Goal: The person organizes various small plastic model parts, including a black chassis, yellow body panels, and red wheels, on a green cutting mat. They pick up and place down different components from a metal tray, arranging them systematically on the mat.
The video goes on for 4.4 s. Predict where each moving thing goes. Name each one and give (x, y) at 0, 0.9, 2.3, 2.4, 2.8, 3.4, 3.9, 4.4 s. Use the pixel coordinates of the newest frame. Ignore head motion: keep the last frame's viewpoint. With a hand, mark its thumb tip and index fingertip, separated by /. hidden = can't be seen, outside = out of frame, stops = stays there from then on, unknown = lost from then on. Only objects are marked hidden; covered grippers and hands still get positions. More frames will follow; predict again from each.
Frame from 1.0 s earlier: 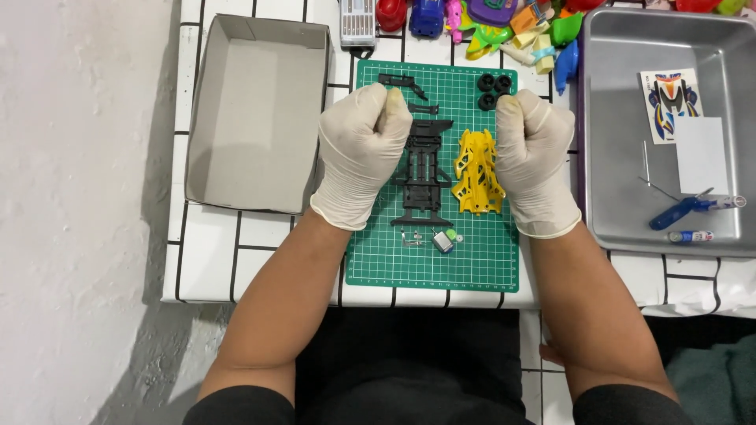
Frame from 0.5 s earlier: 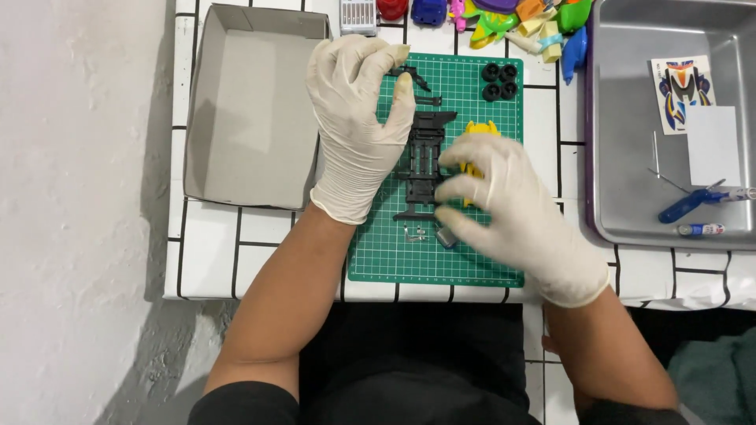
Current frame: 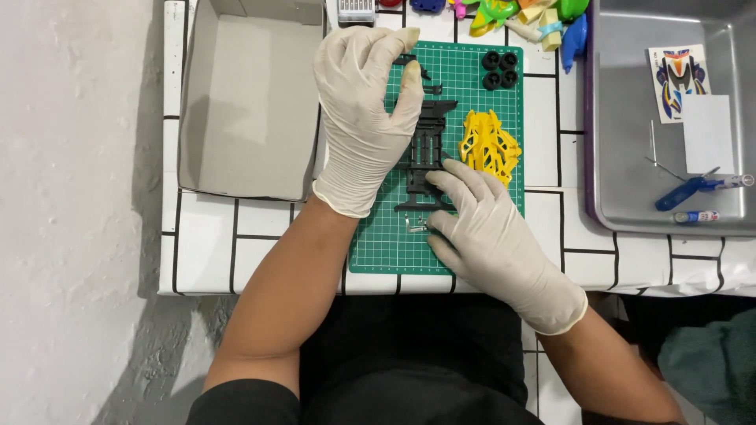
small metal part: (425, 224) hidden hidden (459, 75) (459, 83) (460, 83) (457, 76) (456, 75)
left hand: (408, 56)/(414, 34) (441, 74)/(439, 73) (452, 74)/(454, 68) (454, 78)/(455, 73) (460, 85)/(463, 82) (455, 80)/(470, 59) (451, 74)/(453, 64) (450, 75)/(451, 62)
right hand: (429, 234)/(438, 227) (470, 163)/(478, 160) (463, 76)/(465, 58) (459, 75)/(459, 64) (457, 83)/(457, 79) (453, 93)/(451, 88) (458, 88)/(452, 70) (464, 82)/(463, 77)

